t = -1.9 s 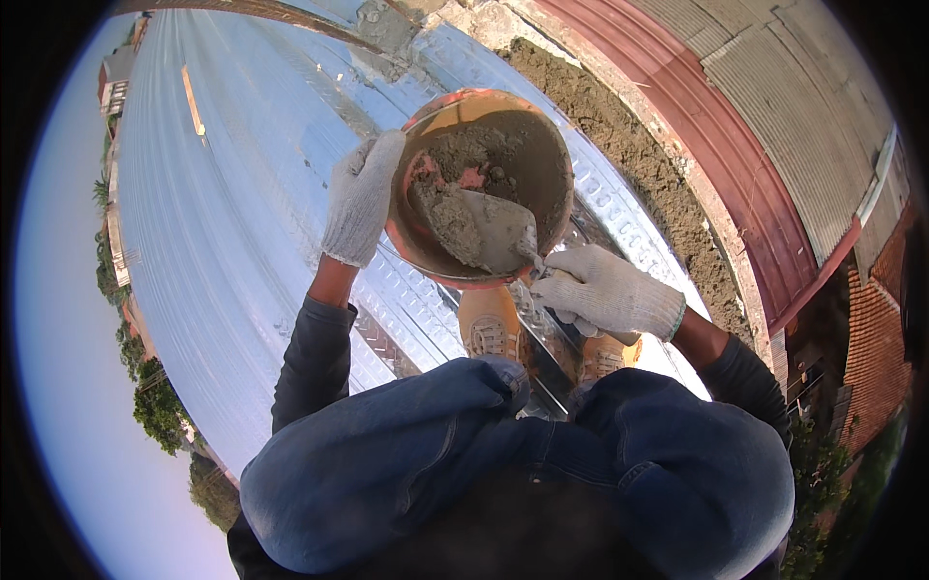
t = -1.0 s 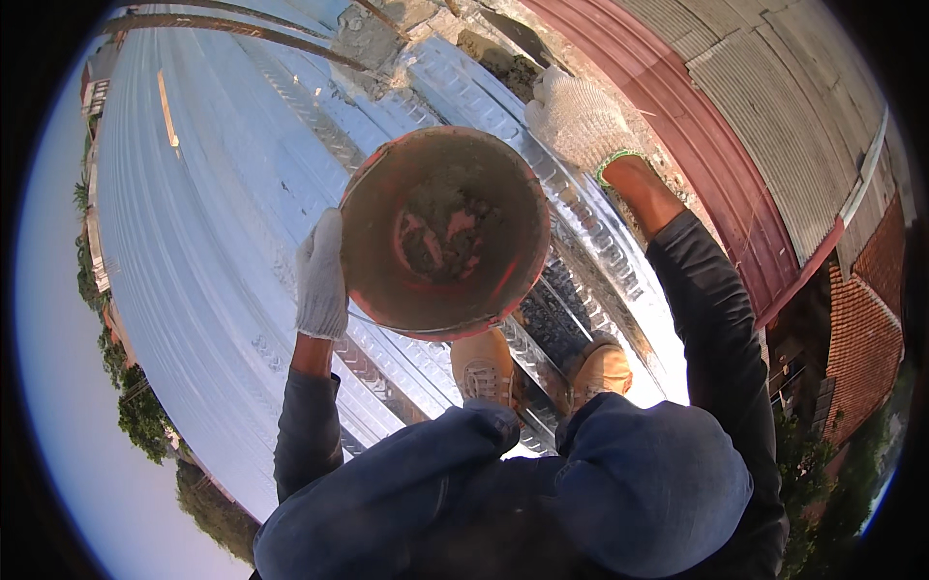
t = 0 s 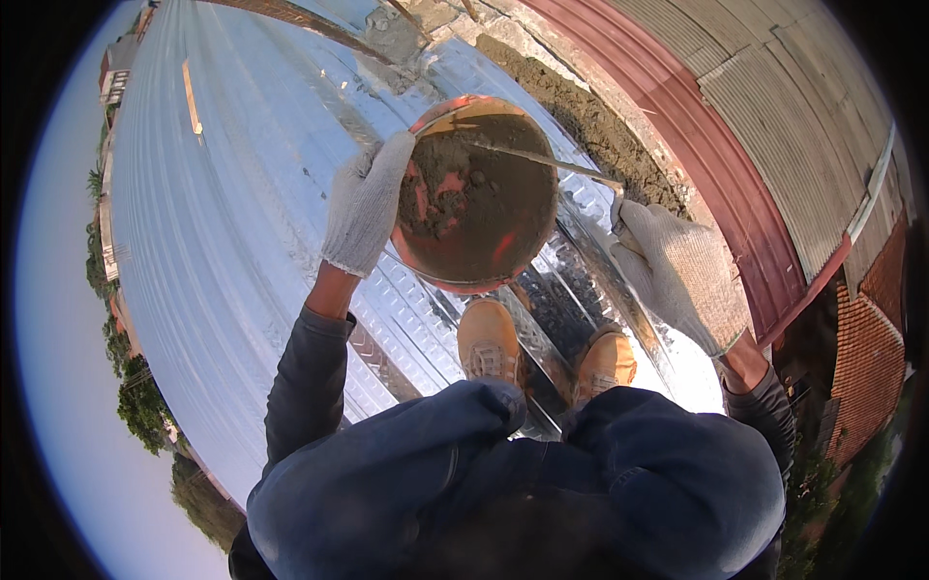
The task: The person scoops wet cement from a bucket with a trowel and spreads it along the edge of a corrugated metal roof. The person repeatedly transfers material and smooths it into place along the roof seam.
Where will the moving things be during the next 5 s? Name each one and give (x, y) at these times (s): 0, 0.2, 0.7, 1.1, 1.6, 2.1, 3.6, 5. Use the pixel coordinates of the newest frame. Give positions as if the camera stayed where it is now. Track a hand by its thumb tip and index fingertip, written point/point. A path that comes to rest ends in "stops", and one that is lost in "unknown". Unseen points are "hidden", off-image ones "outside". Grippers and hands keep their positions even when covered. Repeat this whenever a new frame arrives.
red plastic bucket: (473, 193) (467, 194) (494, 201) (488, 210) (486, 221) (488, 203) (448, 195) (451, 197)
metal trowel with wooden handle: (552, 162) (484, 131) (520, 155) (509, 188) (520, 210) (482, 239) (523, 46) (576, 67)
left hand: (400, 141)/(412, 156) (440, 115)/(442, 135) (464, 126)/(450, 144) (457, 143)/(448, 149) (470, 184)/(474, 145) (435, 145)/(435, 152) (346, 163)/(366, 169) (348, 163)/(369, 171)
right hand: (621, 243)/(623, 212) (564, 205)/(567, 186) (570, 230)/(572, 213) (546, 260)/(555, 260) (563, 238)/(586, 245) (516, 282)/(529, 285) (544, 95)/(553, 88) (596, 120)/(610, 123)

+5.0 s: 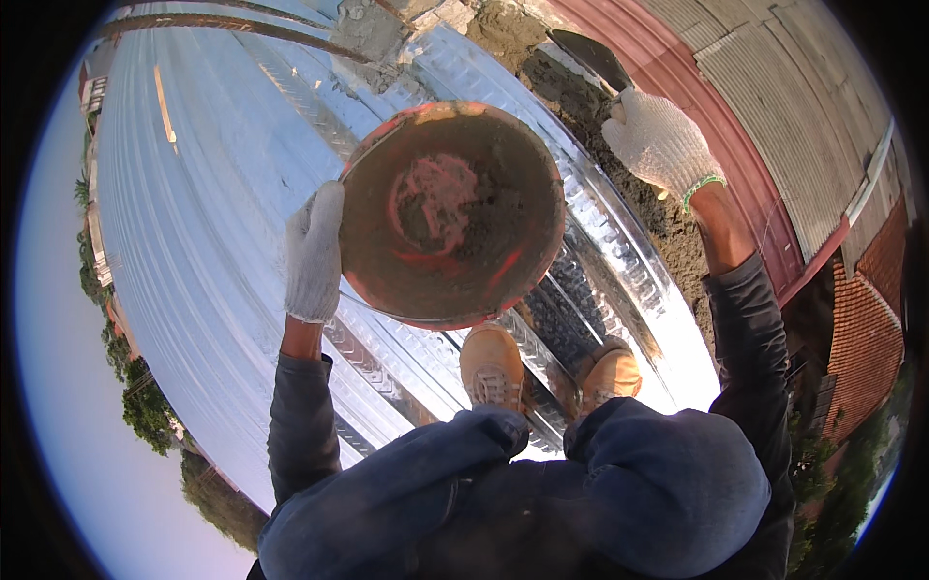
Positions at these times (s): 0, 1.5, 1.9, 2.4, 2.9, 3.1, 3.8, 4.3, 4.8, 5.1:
red plastic bucket: (451, 215) (453, 216) (455, 213) (452, 212) (445, 209) (456, 208) (478, 238) (466, 240) (447, 196) (409, 177)
metal trowel with wooden handle: (594, 59) (524, 66) (550, 98) (546, 170) (448, 224) (467, 201) (516, 191) (467, 241) (444, 253) (499, 190)
left hand: (331, 185)/(357, 186) (330, 189)/(354, 193) (329, 185)/(354, 185) (367, 163)/(382, 157) (361, 145)/(380, 145) (381, 142)/(399, 144) (431, 195)/(433, 174) (405, 209)/(410, 207) (327, 186)/(347, 182) (291, 183)/(316, 178)
right hand: (616, 125)/(629, 124) (550, 109)/(559, 104) (569, 160)/(583, 149) (618, 282)/(639, 265) (522, 279)/(525, 251) (532, 272)/(534, 248) (562, 238)/(573, 234) (513, 276)/(527, 272) (478, 309)/(489, 314) (539, 279)/(548, 297)

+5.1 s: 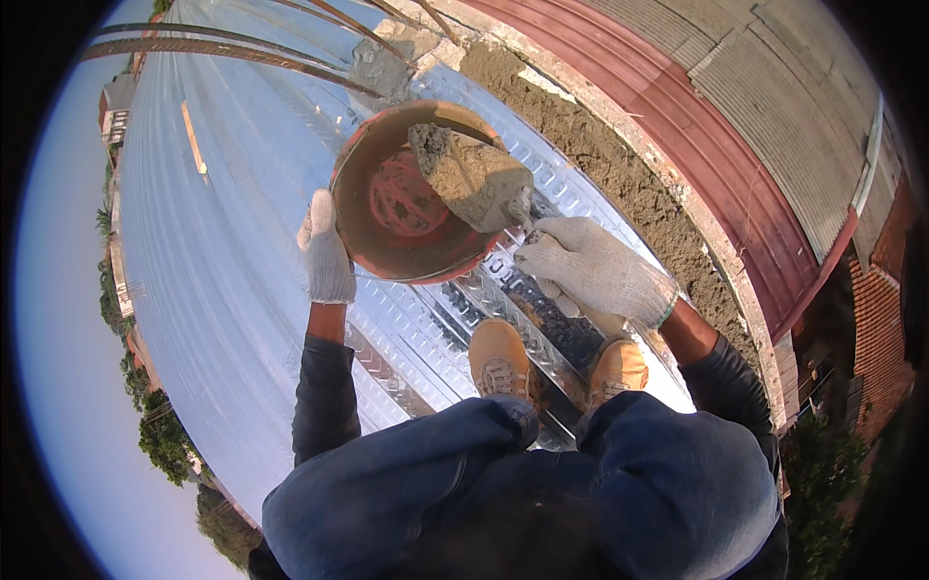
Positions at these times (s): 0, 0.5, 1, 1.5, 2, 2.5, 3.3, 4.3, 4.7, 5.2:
red plastic bucket: (417, 193) (387, 214) (382, 224) (392, 221) (397, 218) (409, 213) (423, 210) (424, 212) (426, 213) (432, 209)
metal trowel with wooden handle: (483, 186) (527, 71) (516, 102) (529, 81) (514, 63) (502, 113) (542, 124) (560, 95) (543, 128) (554, 149)
left hand: (318, 197)/(339, 194) (282, 238)/(304, 227) (278, 247)/(301, 235) (286, 240)/(308, 230) (289, 234)/(312, 226) (303, 221)/(322, 223) (320, 211)/(336, 219) (317, 217)/(339, 213) (317, 217)/(340, 213) (325, 205)/(351, 204)
right hand: (522, 254)/(536, 275) (541, 123)/(558, 116) (548, 148)/(556, 136) (551, 144)/(566, 131) (536, 114)/(549, 109) (520, 165)/(531, 165) (561, 178)/(572, 157) (580, 156)/(594, 151) (566, 178)/(578, 173) (576, 222)/(585, 210)

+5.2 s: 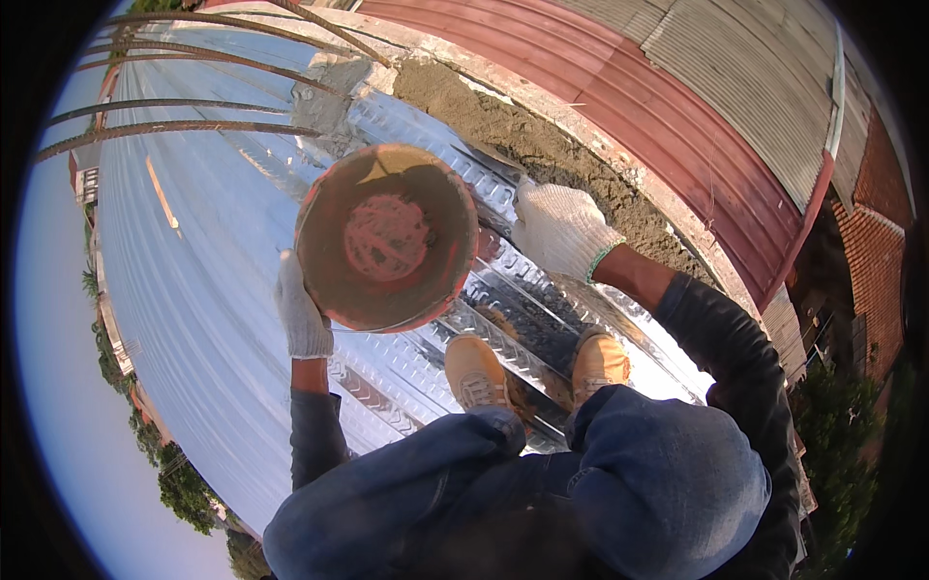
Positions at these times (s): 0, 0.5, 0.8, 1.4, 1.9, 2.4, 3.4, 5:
red plastic bucket: (386, 238) (391, 238) (400, 234) (430, 236) (404, 233) (369, 230) (385, 237) (378, 248)
metal trowel with wooden handle: (495, 157) (487, 179) (422, 185) (437, 282) (409, 302) (542, 153) (540, 160) (509, 125)
left hand: (284, 253)/(309, 246) (304, 249)/(325, 255) (343, 235)/(358, 242) (383, 263)/(385, 264) (315, 252)/(329, 247) (275, 257)/(294, 253) (295, 261)/(313, 252) (291, 268)/(312, 259)
right hand: (528, 227)/(537, 213) (548, 260)/(564, 237) (495, 249)/(494, 234) (468, 329)/(487, 334) (472, 353)/(480, 368) (575, 227)/(589, 220) (572, 236)/(588, 229) (546, 202)/(564, 199)

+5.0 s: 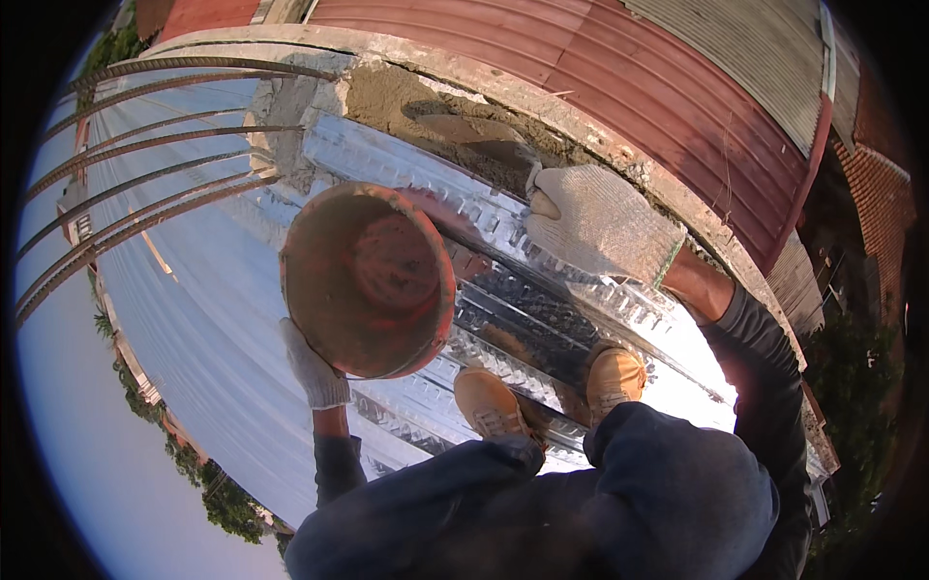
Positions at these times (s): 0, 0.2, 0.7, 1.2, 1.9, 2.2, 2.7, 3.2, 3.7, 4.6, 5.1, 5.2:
red plastic bucket: (367, 280) (342, 279) (326, 282) (331, 276) (332, 286) (331, 286) (336, 277) (338, 258) (297, 290) (243, 292) (269, 238) (274, 245)
metal trowel with wooden handle: (482, 136) (448, 150) (429, 87) (413, 130) (385, 117) (391, 131) (504, 148) (507, 191) (565, 184) (636, 211) (625, 265) (633, 270)
left hand: (282, 323)/(302, 304) (260, 332)/(278, 308) (254, 340)/(272, 315) (256, 336)/(273, 310) (258, 341)/(274, 317) (257, 342)/(276, 316) (258, 334)/(278, 309) (265, 316)/(284, 291) (238, 365)/(249, 330) (179, 418)/(186, 371) (179, 325)/(200, 285) (186, 323)/(210, 285)
right hand: (538, 225)/(559, 216) (495, 220)/(516, 215) (459, 155)/(475, 152) (452, 196)/(460, 190) (425, 180)/(435, 170) (435, 189)/(447, 178) (546, 221)/(562, 207) (549, 270)/(552, 234) (612, 257)/(612, 224) (655, 296)/(668, 284) (659, 341)/(666, 328) (668, 353)/(677, 342)

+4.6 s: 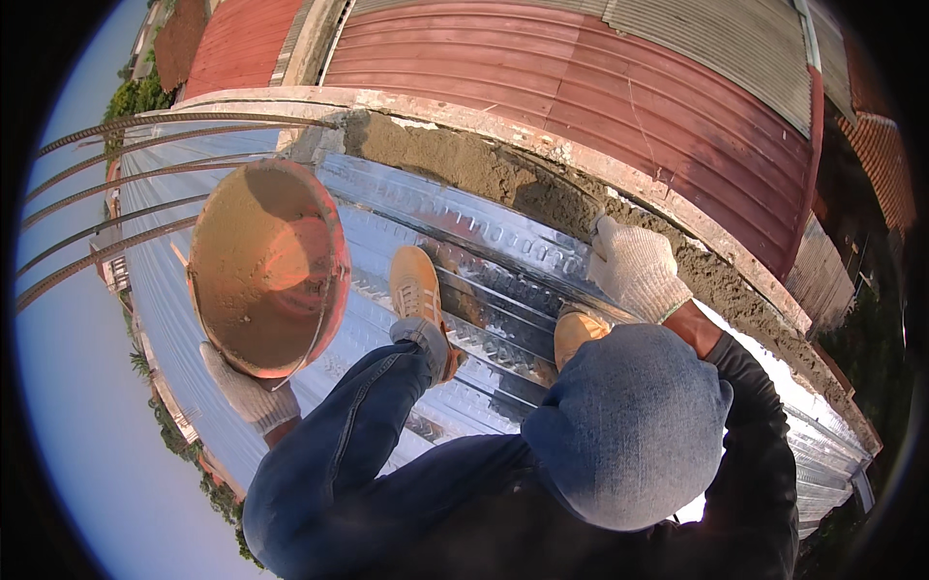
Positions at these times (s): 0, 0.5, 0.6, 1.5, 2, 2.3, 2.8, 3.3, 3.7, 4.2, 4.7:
red plastic bucket: (269, 268) (291, 237) (295, 243) (317, 279) stops
metal trowel with wooden handle: (562, 183) (569, 235) (575, 237) (457, 168) (511, 207) (533, 156) (522, 199) (507, 221) (529, 205) (491, 183) (534, 219)
left hand: (207, 351)/(219, 325) (219, 291)/(238, 270) (225, 291)/(246, 273) (253, 306)/(271, 301) (255, 309)/(272, 306) (254, 308)/(273, 302) (255, 309)/(273, 302) (253, 308)/(272, 303) stops
right hand: (595, 254)/(610, 243) (614, 300)/(620, 286) (622, 307)/(630, 296) (503, 223)/(511, 214) (559, 252)/(564, 243) (565, 224)/(579, 217) (560, 267)/(568, 250) (559, 286)/(562, 273) (572, 254)/(583, 246) (538, 239)/(542, 223) (585, 268)/(590, 253)

